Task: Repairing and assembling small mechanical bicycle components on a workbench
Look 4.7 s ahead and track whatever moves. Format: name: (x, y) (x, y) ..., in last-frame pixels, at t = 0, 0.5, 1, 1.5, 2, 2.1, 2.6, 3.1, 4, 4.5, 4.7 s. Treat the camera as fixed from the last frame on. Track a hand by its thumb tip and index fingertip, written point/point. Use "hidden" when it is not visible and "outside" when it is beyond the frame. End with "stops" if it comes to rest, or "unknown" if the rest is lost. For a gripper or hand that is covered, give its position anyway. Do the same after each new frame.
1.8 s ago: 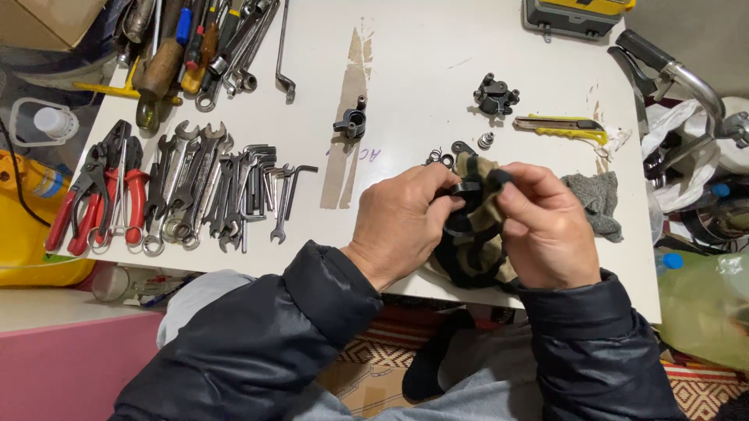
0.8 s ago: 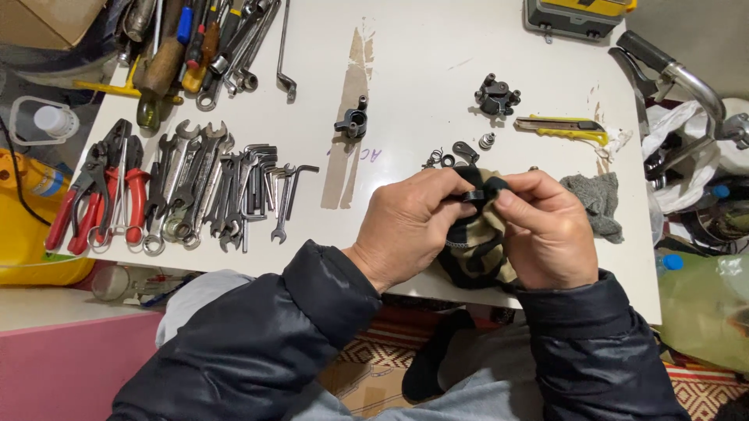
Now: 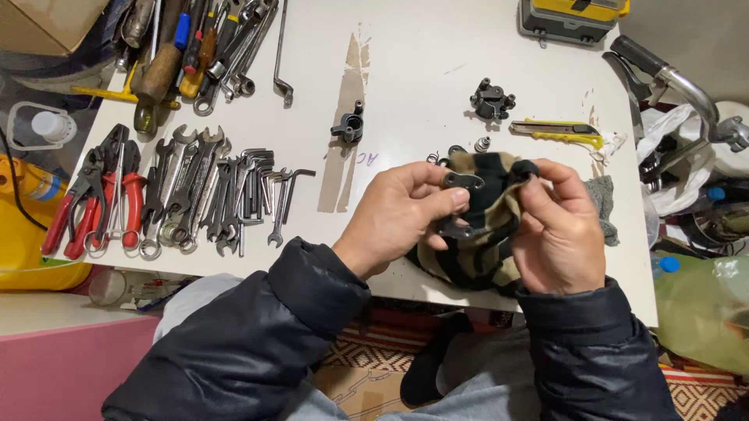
black and tan striped cloth: (480, 225) (479, 246) (479, 247) (474, 244) (479, 244) (480, 246) (480, 246) (467, 252) (470, 248) (483, 222) (468, 238)
black brake mounting bracket: (459, 205) (470, 225) (463, 238) (465, 224) (467, 211) (462, 209) (463, 203) (454, 199) (460, 189) (451, 207) (456, 221)
left hand: (465, 194)/(463, 186) (474, 226)/(474, 212) (469, 218)/(473, 209) (465, 211)/(472, 208) (470, 228)/(465, 205) (464, 220)/(461, 203) (460, 205)/(470, 198) (449, 197)/(456, 197) (470, 201)/(473, 192) (460, 206)/(463, 192) (467, 227)/(468, 215)
right hand: (531, 179)/(531, 168) (495, 186)/(501, 174) (484, 199)/(491, 176) (479, 202)/(485, 185) (507, 185)/(508, 172) (499, 187)/(500, 172) (497, 190)/(495, 179) (471, 213)/(472, 198) (485, 193)/(489, 183) (519, 181)/(523, 164) (476, 201)/(472, 171)

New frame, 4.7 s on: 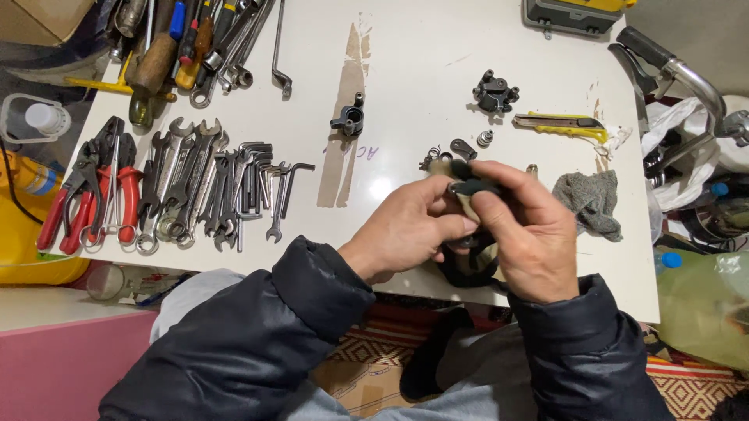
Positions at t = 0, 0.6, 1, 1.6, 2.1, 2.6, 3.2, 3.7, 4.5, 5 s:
black and tan striped cloth: (470, 234) (476, 242) (477, 235) (481, 236) (483, 242) (482, 240) (470, 245) (461, 248) (450, 250) (463, 257)
black brake mounting bracket: (459, 216) (464, 223) (467, 226) (453, 201) (456, 202) (470, 212) (475, 190) (478, 186) (480, 180) (477, 179)
left hand: (470, 223)/(471, 210) (473, 223)/(478, 225) (484, 244)/(483, 233) (458, 206)/(465, 210) (460, 211)/(467, 213) (459, 190)/(471, 208) (451, 181)/(464, 189) (456, 182)/(463, 186) (451, 174)/(460, 178) (452, 188)/(461, 182)
right hand: (480, 196)/(475, 166) (491, 190)/(488, 176) (498, 183)/(490, 172) (484, 194)/(501, 161) (479, 206)/(500, 162) (497, 192)/(512, 160) (503, 186)/(517, 165) (493, 188)/(495, 177) (464, 207)/(463, 194) (470, 210)/(470, 206)

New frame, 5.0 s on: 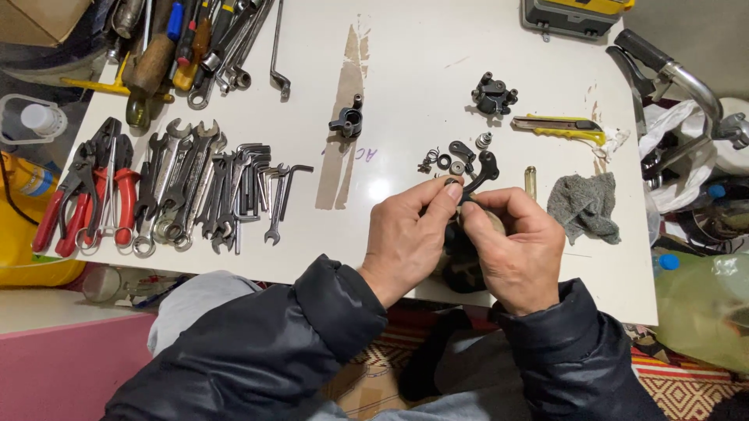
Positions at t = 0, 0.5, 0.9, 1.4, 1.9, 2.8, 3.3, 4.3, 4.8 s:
black and tan striped cloth: (462, 257) (455, 251) (447, 252) (451, 253) (454, 255) (467, 241) (468, 243) (465, 248) (461, 251)
black brake mounting bracket: (476, 180) (483, 174) (479, 183) (463, 192) (479, 188) (467, 173) (466, 182) (446, 187) (443, 189)
left hand: (452, 189)/(460, 183) (453, 177)/(462, 174) (449, 177)/(454, 175) (465, 183)/(464, 180) (467, 208)/(466, 185) (451, 176)/(456, 172) (437, 163)/(456, 173) (441, 169)/(450, 174) (451, 179)/(452, 175)
right hand: (469, 211)/(469, 207) (484, 197)/(483, 186) (454, 212)/(458, 195) (471, 210)/(469, 201) (463, 223)/(463, 214) (508, 205)/(498, 193) (521, 198)/(514, 182) (493, 197)/(496, 183) (489, 196)/(498, 182)

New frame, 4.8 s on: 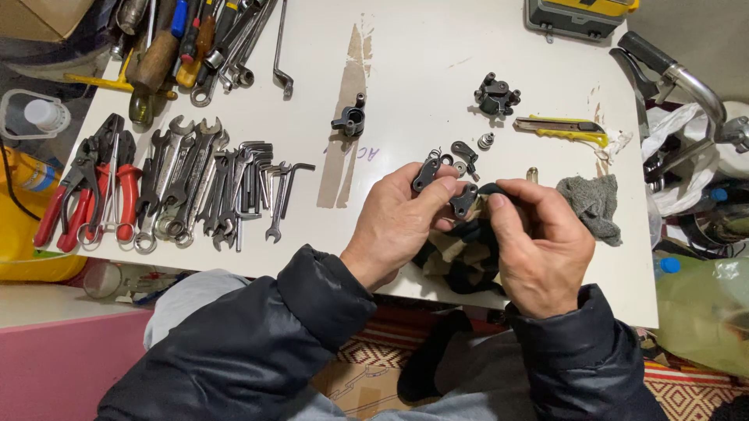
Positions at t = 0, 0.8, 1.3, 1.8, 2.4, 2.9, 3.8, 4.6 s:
black brake mounting bracket: (446, 189) (448, 195) (457, 202) (461, 204) (445, 184) (442, 184) (443, 193) (456, 199)
left hand: (455, 179)/(455, 175) (459, 213)/(460, 180) (460, 215)/(467, 188) (451, 221)/(461, 192) (456, 197)/(451, 181) (452, 194)/(446, 184) (446, 201)/(442, 192) (456, 209)/(464, 187)
right hand: (492, 196)/(501, 182) (476, 209)/(471, 201) (481, 213)/(481, 205) (470, 221)/(469, 215) (484, 203)/(487, 192) (456, 215)/(457, 205) (460, 220)/(463, 211) (482, 198)/(487, 186)

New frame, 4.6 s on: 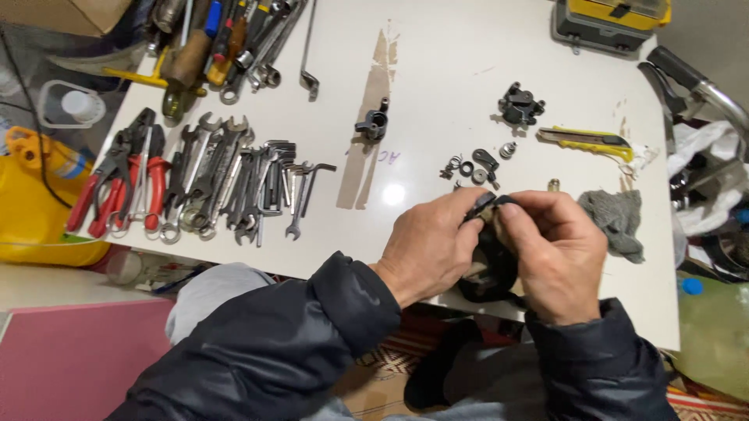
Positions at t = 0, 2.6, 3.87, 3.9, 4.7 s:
black and tan striped cloth: (490, 260) (606, 244) (602, 254) (602, 254) (549, 248)
black brake mounting bracket: (480, 207) (370, 171) stops
small round metal disc: (479, 175) (479, 175) hidden hidden (504, 204)
left hand: (480, 217)/(489, 195) (423, 235)/(401, 237) (480, 180)/(466, 183) (480, 180)/(465, 185) (520, 222)/(523, 184)
right hand: (506, 207)/(512, 195) (729, 235)/(715, 197) (703, 226)/(712, 214) (704, 226)/(711, 214) (564, 199)/(569, 187)

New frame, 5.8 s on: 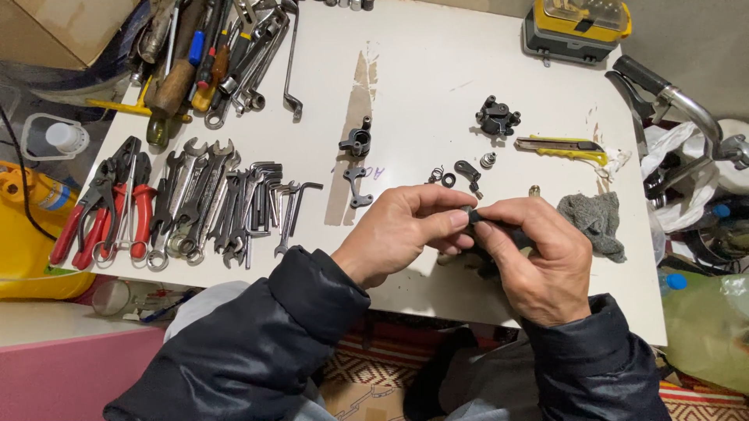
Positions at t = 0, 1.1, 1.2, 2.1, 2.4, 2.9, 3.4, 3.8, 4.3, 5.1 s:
black and tan striped cloth: (485, 248) (480, 252) (485, 252) (480, 258) (475, 266) (497, 253) (477, 255) (478, 248) (483, 251) (488, 263)
small round metal disc: hidden (461, 221) (462, 223) (461, 233) (470, 229) (467, 227) (465, 232) (464, 216) (461, 225) (457, 240)
left hand: (466, 220)/(472, 204) (457, 209)/(464, 216) (456, 212)/(465, 217) (465, 225)/(465, 228) (470, 227)/(473, 218) (462, 216)/(476, 218) (461, 220)/(473, 230) (460, 213)/(471, 225) (457, 211)/(467, 222) (454, 229)/(464, 242)
right hand: (478, 222)/(480, 209) (483, 221)/(476, 212) (484, 225)/(482, 209) (472, 239)/(468, 229) (464, 237)/(462, 228) (511, 214)/(512, 200) (483, 222)/(481, 211) (474, 224)/(475, 216) (491, 217)/(490, 209) (491, 239)/(484, 232)

